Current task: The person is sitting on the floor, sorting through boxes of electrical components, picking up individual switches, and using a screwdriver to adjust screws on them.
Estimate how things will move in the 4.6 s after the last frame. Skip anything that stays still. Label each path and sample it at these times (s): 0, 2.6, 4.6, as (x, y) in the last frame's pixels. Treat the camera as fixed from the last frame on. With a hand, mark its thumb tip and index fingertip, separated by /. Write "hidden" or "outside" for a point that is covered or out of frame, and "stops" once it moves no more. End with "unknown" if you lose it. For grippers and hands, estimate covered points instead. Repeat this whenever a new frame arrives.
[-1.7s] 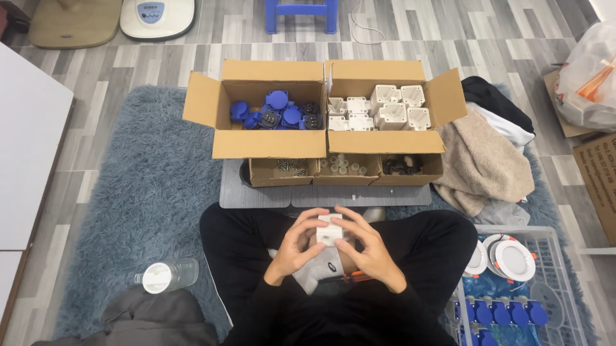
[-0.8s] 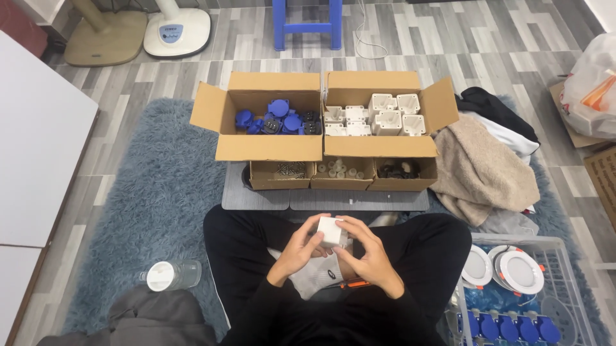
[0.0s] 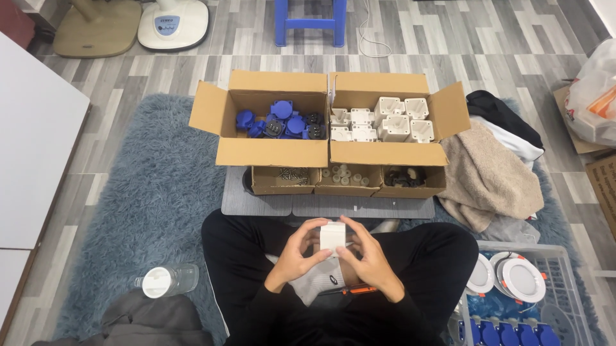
white square socket housing: (333, 237) (362, 106) (370, 108)
left hand: (330, 256)/(328, 222) (323, 328)/(329, 321) (392, 310)/(391, 303)
right hand: (338, 253)/(341, 217) (350, 107)/(372, 92) outside

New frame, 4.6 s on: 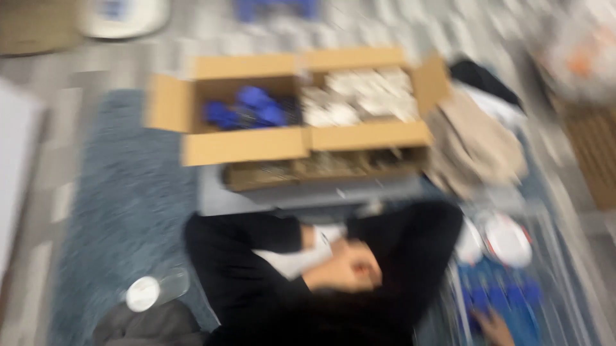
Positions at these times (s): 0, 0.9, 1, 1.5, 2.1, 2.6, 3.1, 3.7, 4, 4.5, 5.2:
white socket with blue cover: (479, 324) (510, 283) (510, 265) (321, 195) (294, 183) (293, 183) (293, 184) (291, 184) (291, 184) (294, 185) (300, 186)
left hand: (373, 281)/(372, 274) (342, 225)/(334, 219) (339, 228)/(332, 221) (317, 208)/(310, 182) (288, 185)/(290, 175) (297, 180)/(284, 175) (293, 181)/(283, 181) (289, 183)/(283, 181) (296, 180)/(281, 181) (287, 184)/(293, 180) (307, 168)/(303, 167)
right hand: (473, 310)/(477, 306) (505, 280)/(517, 273) (493, 263)/(519, 250) (318, 214)/(319, 180) (295, 197)/(291, 170) (295, 197)/(292, 170) (295, 199)/(291, 171) (294, 199)/(291, 171) (293, 198)/(291, 171) (292, 199)/(290, 171) (296, 198)/(296, 176)

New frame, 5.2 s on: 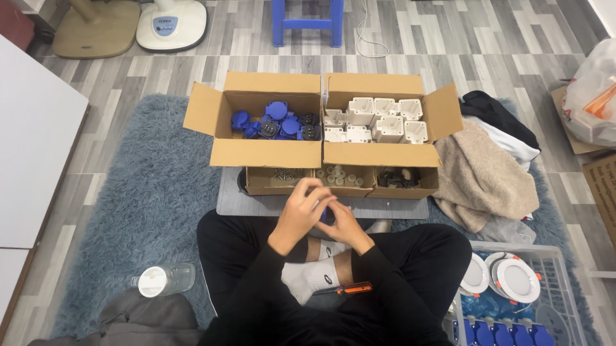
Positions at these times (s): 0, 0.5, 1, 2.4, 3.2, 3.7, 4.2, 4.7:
orange-handled screwdriver: (344, 290) (344, 290) (344, 290) (344, 290) (344, 294) (385, 243) (387, 231) (386, 234)
left hand: (333, 196)/(330, 195) (302, 342)/(326, 343) outside (324, 218)/(322, 201) stops
right hand: (316, 225)/(318, 204) (314, 225)/(316, 196) (311, 223)/(314, 195) (351, 238)/(353, 222) (354, 298)/(357, 290) (413, 243)/(407, 237) (413, 234)/(408, 228) (408, 231)/(401, 229)

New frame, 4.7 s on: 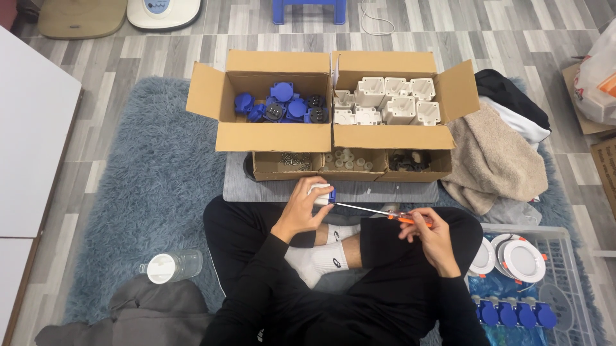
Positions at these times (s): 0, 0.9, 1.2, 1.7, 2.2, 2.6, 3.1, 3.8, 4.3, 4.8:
right hand: (417, 213)/(410, 212) (405, 219)/(404, 209) (408, 212)/(402, 207) (408, 211)/(400, 207) (408, 210)/(400, 208) (402, 211)/(397, 204) (409, 205)/(398, 202) (403, 212)/(402, 204) stops

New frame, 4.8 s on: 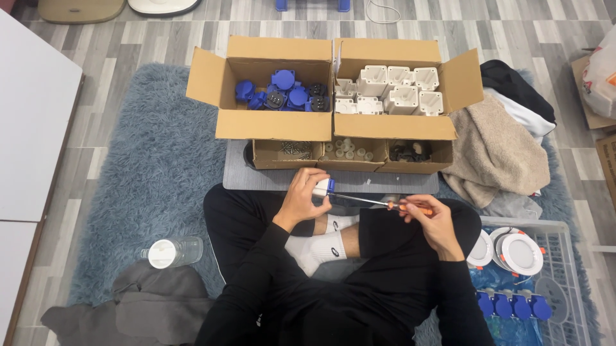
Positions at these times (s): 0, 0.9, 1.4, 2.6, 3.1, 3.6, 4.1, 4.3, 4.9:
left hand: (327, 198)/(328, 176) (328, 198)/(328, 177) (328, 198)/(329, 176) (332, 190)/(336, 178) (300, 156)/(301, 156) (325, 198)/(329, 173) (323, 198)/(333, 186) (326, 197)/(330, 188) (330, 192)/(330, 187)
right hand: (407, 205)/(406, 196) (412, 200)/(405, 195) (407, 204)/(402, 195) (413, 210)/(413, 200) (420, 207)/(419, 198) (422, 200)/(417, 194) (420, 203)/(414, 197) (416, 203)/(412, 198) (412, 203)/(406, 199)

